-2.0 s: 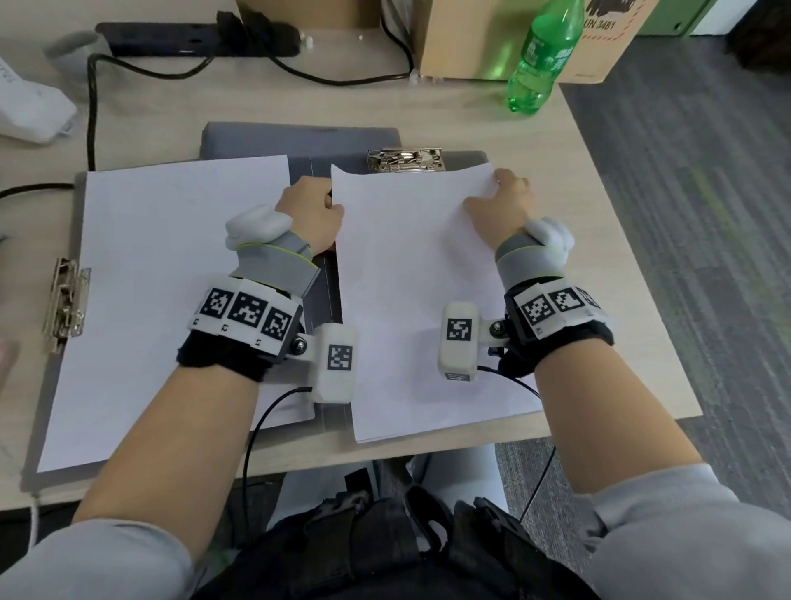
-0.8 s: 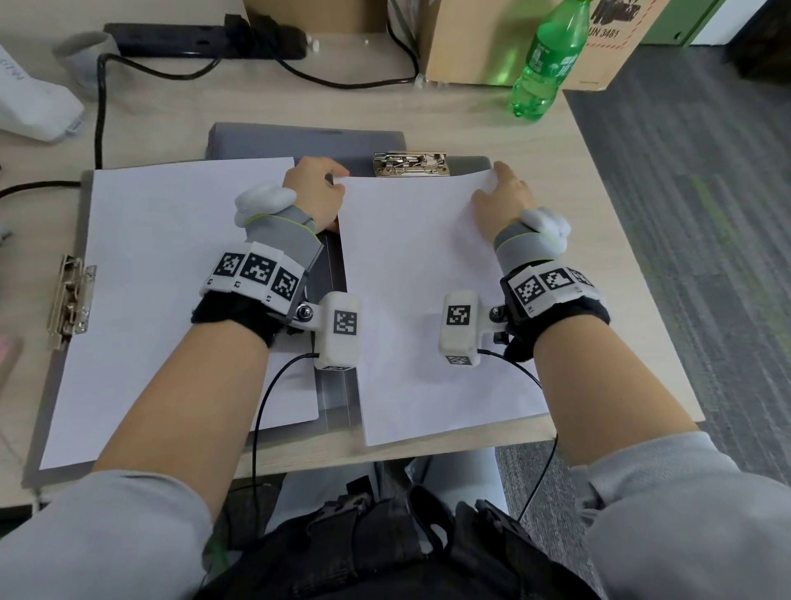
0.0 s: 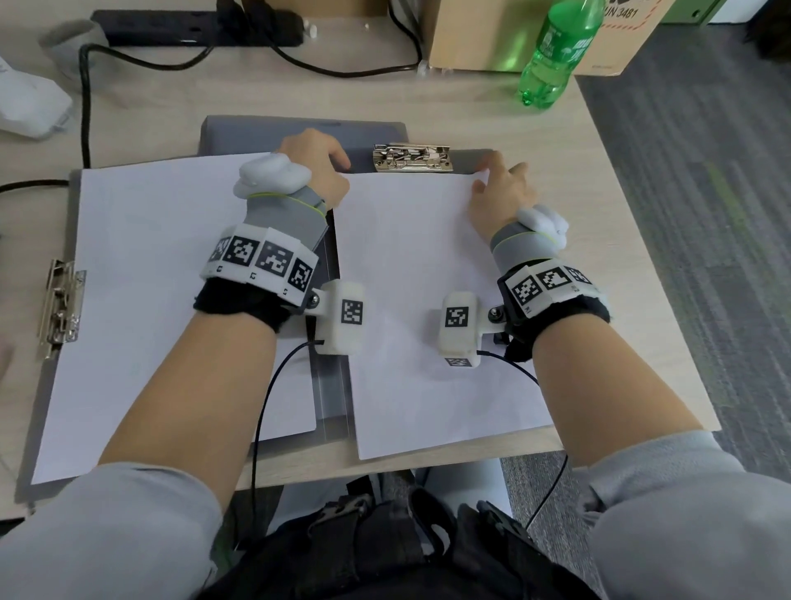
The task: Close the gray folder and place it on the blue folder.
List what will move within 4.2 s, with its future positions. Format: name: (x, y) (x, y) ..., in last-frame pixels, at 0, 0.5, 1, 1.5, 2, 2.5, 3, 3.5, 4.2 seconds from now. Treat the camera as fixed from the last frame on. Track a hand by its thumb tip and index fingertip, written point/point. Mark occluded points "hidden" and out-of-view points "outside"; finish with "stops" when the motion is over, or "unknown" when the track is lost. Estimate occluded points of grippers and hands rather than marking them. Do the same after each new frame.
white paper sheets: (430, 307) (435, 311) (435, 313) (434, 314) (437, 309) (430, 300) (426, 289) stops
left hand: (336, 179)/(356, 165) (371, 149)/(378, 148) (380, 123)/(388, 128) (425, 149)/(446, 132) (377, 165)/(376, 171) (351, 158)/(362, 160) (353, 154)/(360, 155) (365, 165)/(358, 160) (381, 180)/(377, 167)
right hand: (485, 183)/(484, 170) (480, 185)/(475, 175) (479, 186)/(474, 177) (477, 185)/(475, 175) (504, 178)/(489, 157) (495, 168)/(497, 153) (492, 155)/(483, 160) (491, 161)/(485, 165) (442, 137)/(416, 128)

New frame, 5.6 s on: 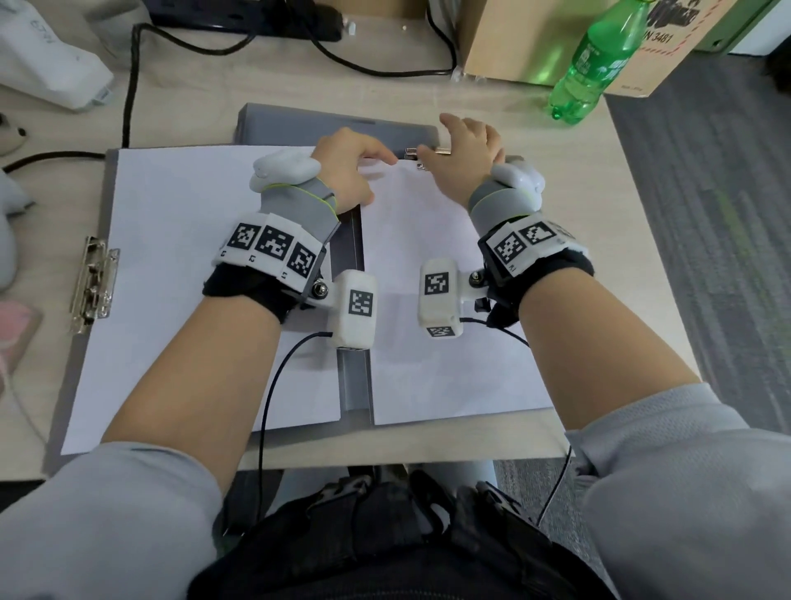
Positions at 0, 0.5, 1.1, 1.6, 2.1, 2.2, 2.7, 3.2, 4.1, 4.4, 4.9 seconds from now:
gray folder with metal clips: (350, 266) (350, 266) (328, 297) (263, 420) (367, 358) (430, 346) (490, 302) (480, 289) (340, 245) (340, 238) (339, 226)
gray folder with red-and-white label: (321, 127) (321, 127) (321, 127) (321, 127) (321, 127) (321, 127) (321, 127) (321, 127) (321, 127) (321, 127) (341, 225)
blue folder: hidden hidden hidden (186, 382) (186, 382) (186, 382) (186, 382) (186, 382) (186, 382) (186, 382) (332, 417)
left hand: (364, 196)/(391, 161) (306, 262)/(332, 223) (126, 349)/(93, 311) (5, 335)/outside (384, 247)/(381, 108) (453, 255)/(464, 140) (462, 321)/(467, 282) (416, 302)/(373, 262) (263, 274)/(228, 242) (254, 233)/(225, 250) (278, 235)/(267, 234)
right hand: (421, 149)/(440, 122) (378, 237)/(383, 207) (279, 319)/(303, 270) (211, 339)/(258, 280) (494, 239)/(371, 193) (642, 266)/(484, 207) (617, 360)/(610, 324) (567, 344)/(579, 321) (429, 273)/(456, 260) (412, 264)/(442, 264) (407, 250)/(452, 248)

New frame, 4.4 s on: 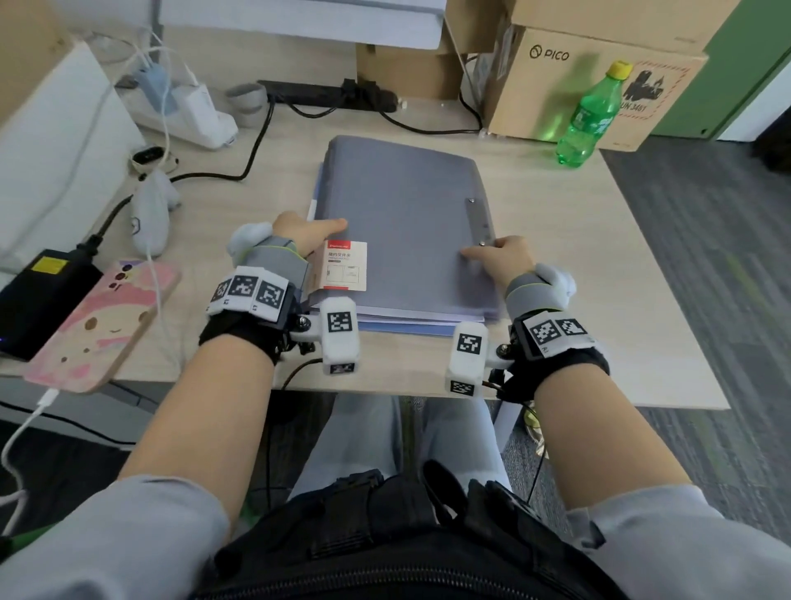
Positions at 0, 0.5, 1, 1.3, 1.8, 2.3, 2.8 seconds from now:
gray folder with metal clips: (403, 225) (405, 213) (451, 96) (440, 115) (437, 106) (412, 207) (407, 218)
gray folder with red-and-white label: (398, 317) (397, 227) (305, 72) (283, 53) (288, 71) (359, 216) (405, 308)
left hand: (341, 220)/(313, 238) (363, 216)/(351, 221) (372, 183)/(336, 127) (371, 171)/(329, 129) (359, 183)/(332, 162) (356, 198)/(335, 225) (346, 208)/(320, 222)
right hand: (454, 250)/(475, 258) (452, 236)/(483, 246) (488, 178)/(516, 172) (479, 183)/(502, 167) (469, 199)/(490, 186) (443, 224)/(472, 236) (445, 224)/(492, 237)

